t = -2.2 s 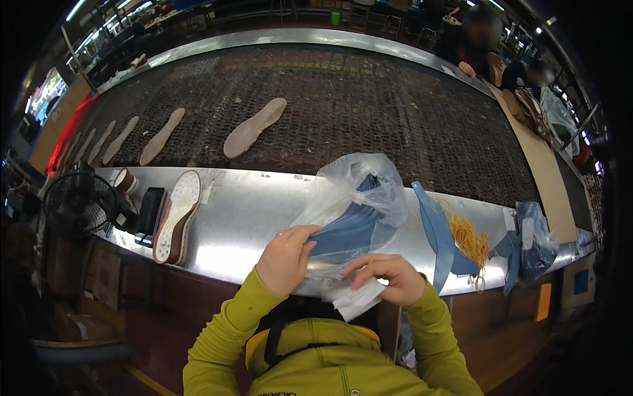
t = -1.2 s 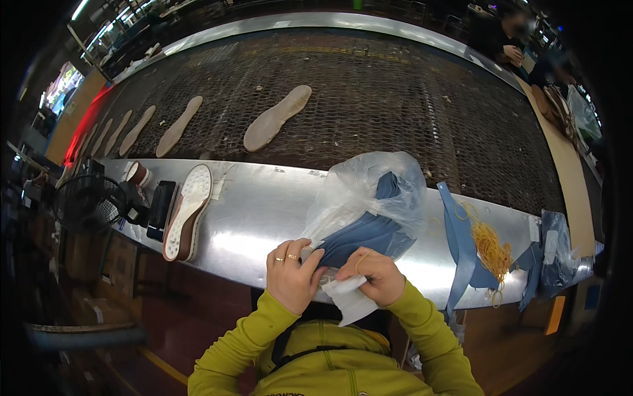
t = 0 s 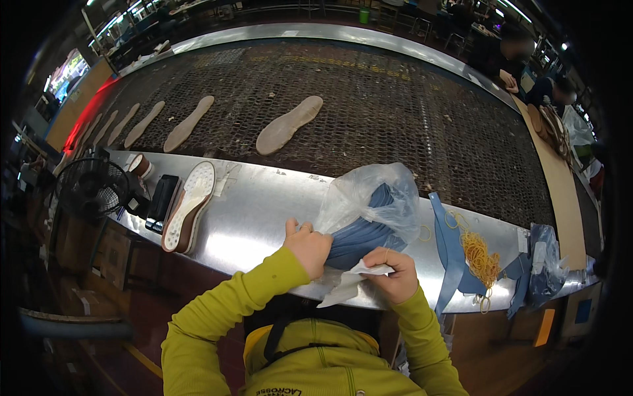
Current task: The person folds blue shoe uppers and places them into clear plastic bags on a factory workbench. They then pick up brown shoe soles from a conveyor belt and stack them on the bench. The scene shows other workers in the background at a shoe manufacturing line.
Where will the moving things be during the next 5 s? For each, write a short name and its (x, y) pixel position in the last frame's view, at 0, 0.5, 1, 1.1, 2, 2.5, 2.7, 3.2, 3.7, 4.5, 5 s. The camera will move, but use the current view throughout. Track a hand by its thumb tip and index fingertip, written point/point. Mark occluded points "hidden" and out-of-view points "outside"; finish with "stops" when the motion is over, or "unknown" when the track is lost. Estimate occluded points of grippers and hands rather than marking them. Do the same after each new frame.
bundle of blue shoe uppers: (358, 240) (368, 232) (365, 230) (366, 229) (366, 220) (357, 234) (353, 235) (351, 247) (356, 251) (359, 230) (357, 248)
white tissue paper strip: (350, 283) (339, 267) (332, 271) (332, 272) (335, 257) (348, 232) (343, 240) (330, 245) (328, 247) (328, 242) (333, 242)
left hand: (313, 267)/(319, 246) (325, 279)/(345, 252) (331, 267)/(337, 244) (330, 265)/(334, 236) (321, 257)/(317, 209) (337, 263)/(334, 243) (338, 255)/(340, 240) (331, 249)/(331, 241) (323, 251)/(320, 243) (334, 251)/(322, 231) (334, 249)/(323, 234)
right hand: (364, 274)/(362, 267) (349, 260)/(351, 250) (358, 245)/(369, 230) (353, 258)/(360, 243) (339, 263)/(343, 238) (341, 250)/(347, 226) (338, 255)/(338, 231) (340, 251)/(329, 230) (323, 238)/(322, 233) (334, 250)/(327, 219) (341, 234)/(330, 226)

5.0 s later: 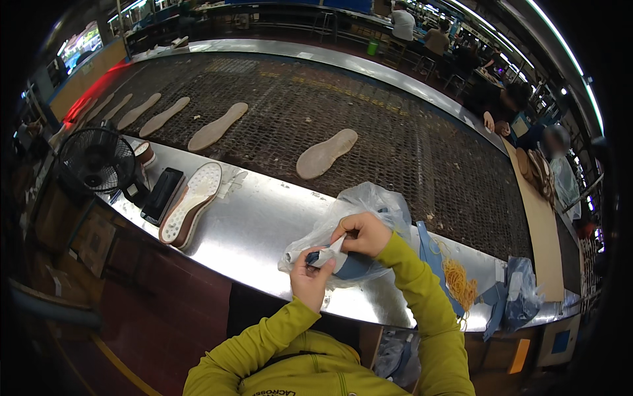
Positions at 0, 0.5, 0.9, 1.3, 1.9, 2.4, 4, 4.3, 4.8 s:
bundle of blue shoe uppers: (354, 262) (363, 242) (364, 240) (361, 241) (367, 235) (352, 244) (351, 255) (350, 256) (362, 255)
white tissue paper strip: (332, 255) (326, 250) (323, 250) (312, 254) (317, 260) (322, 258) (311, 274) (320, 268) (316, 283)
yellow rubber band: hidden (354, 271) (358, 262) (326, 242) (321, 249) (296, 254) (314, 273) hidden hidden
left hand: (333, 262)/(323, 248) (324, 263)/(317, 246) (320, 254)/(313, 240) (320, 259)/(308, 238) (307, 275)/(301, 271) (248, 251)/(251, 253) (311, 276)/(310, 259) (326, 283)/(315, 261) (358, 279)/(347, 255)
right hand: (341, 249)/(331, 241) (337, 274)/(329, 254) (353, 271)/(336, 257) (314, 270)/(315, 244) (321, 269)/(312, 253) (325, 269)/(322, 253) (326, 268)/(318, 262) (377, 237)/(370, 216) (382, 279)/(371, 277)

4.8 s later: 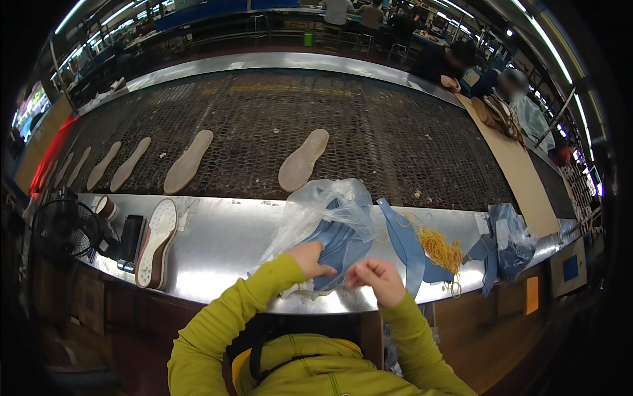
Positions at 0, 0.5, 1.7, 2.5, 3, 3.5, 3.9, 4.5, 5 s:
bundle of blue shoe uppers: (332, 249) (312, 267) (310, 267) (313, 274) (323, 275) (311, 267) (304, 267) (314, 254) (319, 248)
white tissue paper strip: (295, 288) (254, 313) (297, 329) (292, 328) (294, 328) stops
crumpled white tissue paper: hidden hidden hidden (310, 242) (331, 263) (298, 251) (285, 225) (305, 203) (314, 197)
clear plastic bag: (326, 210) (326, 210) (337, 206) (245, 261) stops
left hand: (334, 275)/(318, 252) (303, 291)/(304, 273) (296, 235)/(301, 231) (314, 247)/(306, 229) (330, 262)/(323, 238) (301, 250)/(293, 235) (282, 231)/(267, 206) (306, 210)/(296, 194) (309, 204)/(300, 185)
right hand: (357, 268)/(346, 269) (342, 256)/(306, 260) (350, 210)/(350, 203) (318, 246)/(316, 241) (353, 182)/(334, 160) (299, 288)/(324, 243) (300, 267)/(322, 217) (315, 187)/(310, 191) (322, 177)/(318, 183)

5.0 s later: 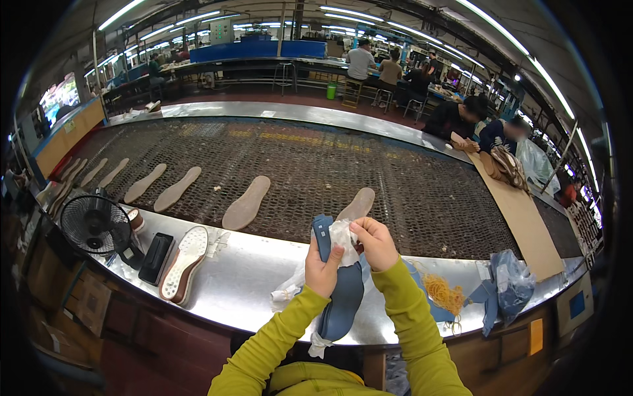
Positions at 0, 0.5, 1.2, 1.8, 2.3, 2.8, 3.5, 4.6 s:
bundle of blue shoe uppers: (343, 282) (340, 285) (350, 281) (351, 284) (348, 283) (344, 285) (335, 286) (330, 282)
white tissue paper strip: (318, 346) (317, 348) (324, 347) (321, 345) (315, 343) (312, 342) (309, 339) (310, 334)
crumpled white tissue paper: (343, 241) (336, 236) (355, 226) (342, 238) (338, 230) (334, 233) (340, 231) (317, 218)
yellow rubber band: hidden hidden hidden hidden hidden (348, 213) (375, 213) (378, 206)
left hand: (339, 245)/(332, 231) (318, 236)/(339, 235) (342, 245)/(325, 224) (357, 251)/(318, 221) (346, 241)/(346, 234) (348, 244)/(348, 237) (331, 237)/(334, 233) (315, 229)/(324, 230)
right hand: (351, 225)/(347, 230) (351, 226)/(350, 231) (356, 228)/(356, 231) (340, 236)/(340, 233) (343, 230)/(341, 226) (347, 242)/(340, 238) (358, 225)/(346, 216) (364, 212)/(358, 194)

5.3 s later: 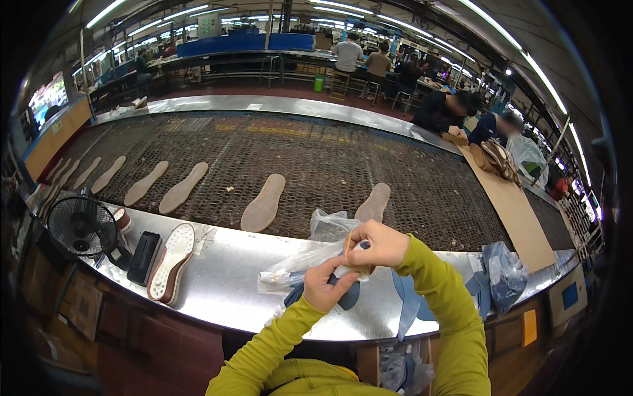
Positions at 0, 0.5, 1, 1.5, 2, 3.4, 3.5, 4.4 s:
bundle of blue shoe uppers: (341, 289) (334, 292) (317, 288) (332, 300) (337, 298) (333, 277) (336, 281) (324, 284)
white tissue paper strip: (277, 315) (272, 295) (271, 301) (269, 306) (272, 303) (307, 319) (305, 325) (323, 346)
crumpled white tissue paper: (356, 261) (337, 261) (309, 239) (336, 252) (361, 263) (358, 223) hidden hidden
yellow rubber band: (348, 246) (352, 259) (342, 236) (334, 280) (351, 263) hidden hidden hidden
left hand: (358, 276)/(353, 256) (343, 269)/(335, 258) (304, 253)/(311, 240) (353, 272)/(353, 260) (353, 274)/(358, 264) (294, 311)/(298, 308) (294, 316)/(296, 313) (299, 322)/(301, 310)
right hand: (346, 259)/(349, 260) (346, 270)/(353, 286) (388, 222)/(375, 209) (336, 306)/(341, 291) (362, 273)/(357, 239) (356, 254)/(358, 250) (360, 253)/(357, 255) (349, 261)/(364, 250)

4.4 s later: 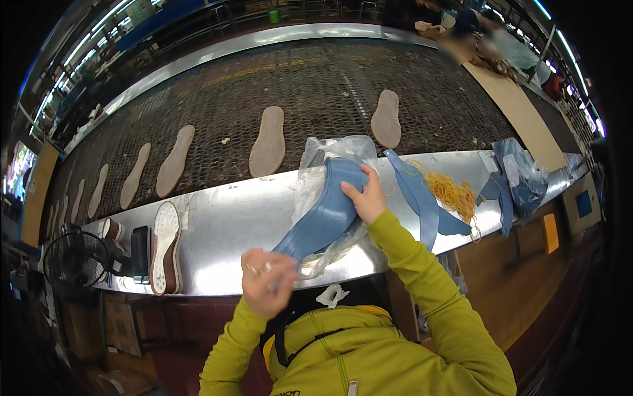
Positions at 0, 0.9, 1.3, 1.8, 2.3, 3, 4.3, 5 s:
bundle of blue shoe uppers: (324, 216) (322, 216) (318, 213) (338, 213) (361, 210) (361, 203) stops
clear plastic bag: (321, 178) (321, 178) (321, 178) (357, 166) (327, 170) stops
brown shoe sole: (386, 120) (386, 120) (386, 120) (386, 120) (386, 120) (300, 84) (200, 140) (154, 165)
brown shoe sole: (267, 143) (267, 143) (267, 143) (267, 143) (267, 143) (291, 131) (211, 146) (159, 170)
brown shoe sole: (174, 161) (174, 161) (174, 161) (174, 161) (174, 161) (174, 161) (174, 161) (160, 169)
left hand: (297, 275)/(293, 262) (314, 233)/(317, 221) (304, 226)/(310, 219) (333, 235)/(333, 215) (362, 237)/(356, 217) (284, 143)/(281, 134) (189, 162)/(178, 161) (149, 185)/(139, 191)
right hand: (342, 184)/(357, 167) (345, 217)/(343, 191) (374, 237)/(358, 224) (379, 190)/(373, 177) (371, 137)/(372, 131) (313, 106)/(324, 90) (423, 190)/(418, 172) (445, 193)/(444, 176)

